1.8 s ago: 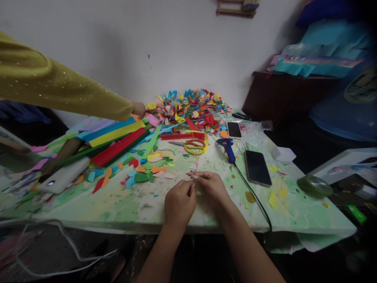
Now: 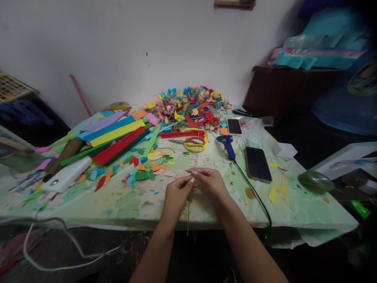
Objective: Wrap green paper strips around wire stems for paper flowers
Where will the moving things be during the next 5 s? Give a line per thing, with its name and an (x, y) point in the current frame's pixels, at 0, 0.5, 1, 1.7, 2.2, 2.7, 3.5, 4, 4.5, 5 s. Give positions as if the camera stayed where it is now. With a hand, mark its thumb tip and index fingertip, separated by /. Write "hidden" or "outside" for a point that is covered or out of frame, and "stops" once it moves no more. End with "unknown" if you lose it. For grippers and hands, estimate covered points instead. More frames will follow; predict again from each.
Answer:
wire stem bundle wrapped in green paper: (193, 179) (193, 177) (193, 176) (188, 176) (183, 180) stops
blue hot glue gun: (227, 144) (227, 144) (227, 144) (227, 144) (227, 144) (220, 158) (208, 183) (207, 184) (208, 184) (212, 184)
left hand: (194, 180)/(196, 179) (193, 181)/(194, 179) (191, 180)/(194, 175) (187, 179)/(190, 175) (184, 182)/(186, 179) stops
right hand: (192, 172)/(189, 171) (192, 172)/(193, 172) (194, 171)/(195, 173) (192, 171)/(190, 174) (215, 160)/(214, 161) unknown

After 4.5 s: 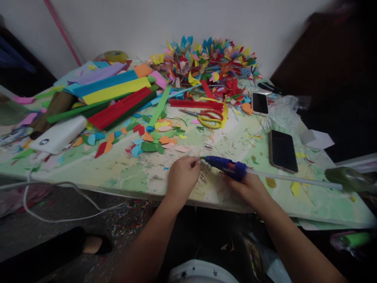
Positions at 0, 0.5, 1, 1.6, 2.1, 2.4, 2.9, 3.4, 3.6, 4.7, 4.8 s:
wire stem bundle wrapped in green paper: (198, 160) (197, 160) (200, 160) (216, 173) (201, 169) (198, 167) (198, 168) (196, 167) (204, 169) (239, 195) (238, 194)
blue hot glue gun: (230, 167) (232, 168) (272, 128) (260, 139) (236, 144) (233, 142) (258, 123) (256, 127) (266, 129) stops
left hand: (197, 163)/(202, 161) (198, 162)/(202, 160) (202, 162)/(202, 158) (216, 179)/(217, 173) (204, 178)/(202, 170) (199, 177)/(195, 166) (199, 177)/(196, 168) (199, 175)/(195, 168) (206, 177)/(204, 170) (244, 206)/(240, 204) (244, 206)/(240, 204)
right hand: (224, 175)/(222, 173) (227, 174)/(223, 168) (257, 136)/(256, 141) (287, 158)/(316, 137) (244, 162)/(243, 153) (238, 152)/(238, 145) (257, 129)/(252, 129) (256, 138)/(260, 133) (259, 150)/(261, 148) (240, 198)/(240, 197) (239, 197)/(241, 196)

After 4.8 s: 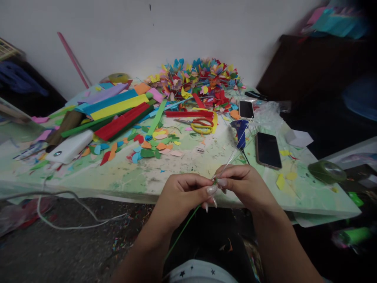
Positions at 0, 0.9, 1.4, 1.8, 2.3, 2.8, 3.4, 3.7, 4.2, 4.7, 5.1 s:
wire stem bundle wrapped in green paper: (215, 182) (224, 179) (228, 182) (230, 182) (233, 182) (233, 181) (232, 179) (235, 183) (236, 186) (236, 188) (237, 185)
left hand: (218, 189)/(216, 189) (219, 186)/(225, 186) (220, 189)/(228, 187) (222, 188)/(229, 187) (222, 191)/(232, 188) (224, 189)/(232, 188) (222, 187)/(230, 186) (228, 190)/(232, 188) (231, 195)/(232, 191) (228, 195)/(236, 196) (228, 191)/(235, 188)
right hand: (216, 184)/(218, 183) (222, 181)/(222, 176) (225, 183)/(223, 178) (228, 183)/(225, 179) (230, 184)/(228, 182) (232, 183)/(229, 179) (234, 183)/(231, 178) (240, 189)/(235, 170) (236, 187)/(230, 184) (235, 189)/(235, 189) (241, 178)/(238, 182)

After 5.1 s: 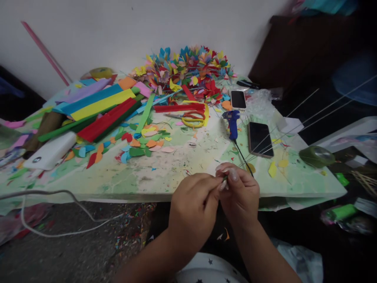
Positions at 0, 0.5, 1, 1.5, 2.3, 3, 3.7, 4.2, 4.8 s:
wire stem bundle wrapped in green paper: (226, 178) (223, 170) (224, 169) (224, 166) (223, 162) (225, 172) (220, 171) (219, 165) (221, 179)
left hand: (217, 185)/(224, 181) (209, 184)/(218, 179) (211, 182)/(219, 180) (213, 185)/(215, 183) (210, 184)/(212, 183) (214, 189)/(217, 189) (218, 188)/(214, 187) (215, 185)/(211, 188) (222, 193)/(218, 202)
right hand: (229, 171)/(227, 175) (227, 164)/(222, 165) (228, 160)/(225, 166) (224, 163)/(221, 169) (227, 162)/(220, 162) (226, 168)/(225, 174) (223, 164)/(221, 172) (219, 164)/(214, 169) (223, 175)/(220, 179)

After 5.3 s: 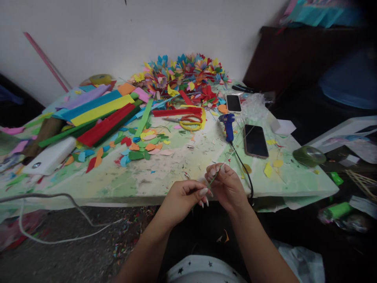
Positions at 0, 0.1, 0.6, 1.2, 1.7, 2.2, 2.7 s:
wire stem bundle wrapped in green paper: (219, 171) (221, 167) (230, 165) (229, 161) (228, 147) (224, 146) (226, 149)
left hand: (213, 191)/(209, 197) (212, 190)/(209, 197) (203, 198)/(201, 202) (204, 199)/(202, 206) (203, 198)/(203, 204) (203, 199)/(199, 206) (201, 196)/(195, 203)
right hand: (220, 169)/(217, 174) (221, 167)/(215, 171) (235, 157)/(234, 160) (222, 164)/(222, 170) (208, 175)/(206, 176) (204, 178)/(207, 184) (200, 182)/(207, 187)

